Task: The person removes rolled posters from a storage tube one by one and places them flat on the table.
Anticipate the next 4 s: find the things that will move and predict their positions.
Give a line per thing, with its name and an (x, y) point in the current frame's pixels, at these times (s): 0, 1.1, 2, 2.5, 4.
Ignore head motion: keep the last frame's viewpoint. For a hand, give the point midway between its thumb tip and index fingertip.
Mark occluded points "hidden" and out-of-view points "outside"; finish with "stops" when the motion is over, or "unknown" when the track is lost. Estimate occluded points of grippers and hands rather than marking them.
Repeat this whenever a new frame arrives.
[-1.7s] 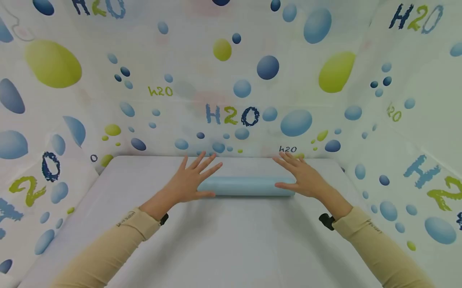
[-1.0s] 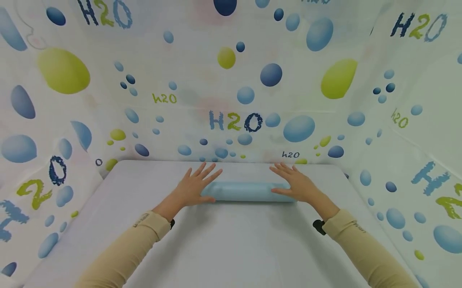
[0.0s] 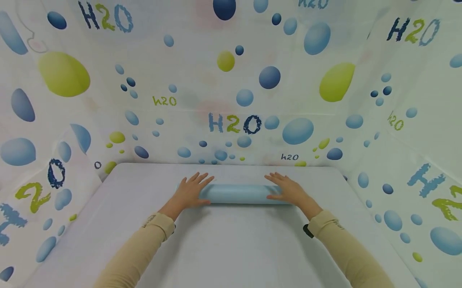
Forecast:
light blue storage tube: (239, 194) (238, 194) (239, 198) (243, 205) (253, 222)
left hand: (206, 190) (204, 193) (205, 196) (209, 204) (216, 222)
right hand: (261, 187) (259, 194) (262, 198) (268, 205) (279, 222)

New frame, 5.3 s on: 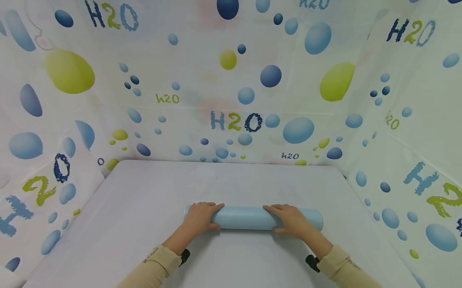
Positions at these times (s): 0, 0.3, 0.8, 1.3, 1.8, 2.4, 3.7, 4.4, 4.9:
left hand: (216, 217) (216, 218) (216, 217) (216, 217) (216, 217) (215, 216) (180, 213) stops
right hand: (263, 219) (256, 219) (246, 219) (240, 219) stops

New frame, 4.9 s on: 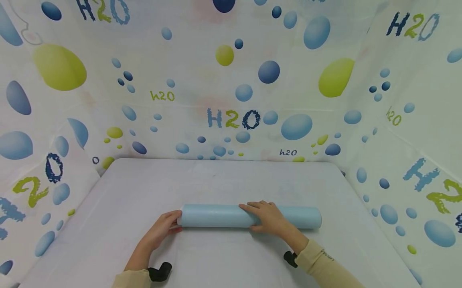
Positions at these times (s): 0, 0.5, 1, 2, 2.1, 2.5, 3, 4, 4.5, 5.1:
light blue storage tube: (252, 216) (254, 216) (257, 217) (268, 216) (270, 216) (273, 216) (277, 215) stops
white-backed printed poster: hidden (182, 214) (184, 216) (190, 217) (191, 217) (192, 215) (194, 215) (197, 214) stops
right hand: (240, 217) (241, 217) (246, 217) (257, 217) (258, 217) (262, 216) (266, 217) stops

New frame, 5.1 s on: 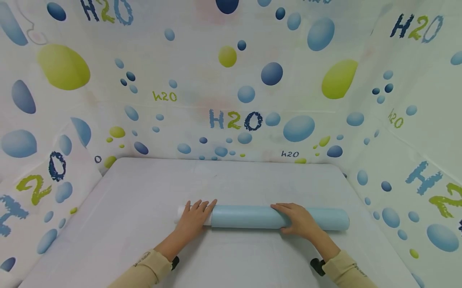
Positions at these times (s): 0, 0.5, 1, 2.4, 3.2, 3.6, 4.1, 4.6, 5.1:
light blue storage tube: (279, 218) (282, 218) (287, 218) (306, 219) (311, 217) (310, 213) (309, 204) (311, 195) (315, 191)
left hand: (204, 214) (205, 214) (204, 215) (197, 216) (189, 214) (188, 215) (190, 217) (192, 217) unknown
right hand: (270, 218) (273, 219) (278, 219) (296, 220) (301, 218) (300, 213) (299, 202) (300, 192) (304, 186)

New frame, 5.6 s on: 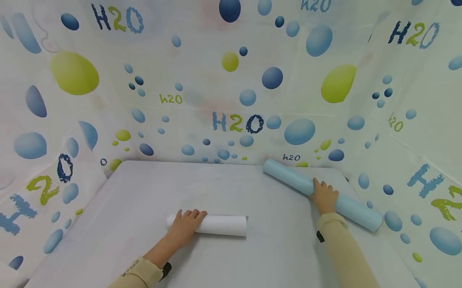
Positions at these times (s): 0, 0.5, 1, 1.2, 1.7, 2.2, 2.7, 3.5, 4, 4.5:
white-backed printed poster: (208, 225) (209, 225) (211, 222) (211, 221) (216, 220) (219, 221) (222, 221) (220, 224) stops
left hand: (195, 223) (197, 224) (198, 223) (199, 224) (206, 227) (210, 226) (216, 223) (212, 226) (213, 224) (210, 226)
right hand: (307, 188) (307, 188) (297, 186) (288, 186) (267, 191) (236, 201) (219, 213) (205, 219) stops

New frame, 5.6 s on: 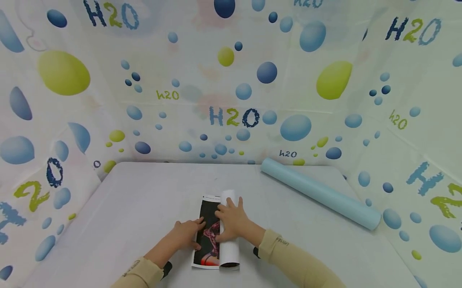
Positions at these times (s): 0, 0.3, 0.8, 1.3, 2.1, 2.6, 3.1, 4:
white-backed printed poster: (218, 230) (217, 227) (217, 224) (219, 222) (226, 218) stops
left hand: (198, 236) (193, 233) (186, 229) (178, 225) (178, 220) (179, 220) (179, 219) (183, 217)
right hand: (210, 226) (212, 224) (219, 222) (237, 222) (255, 221) stops

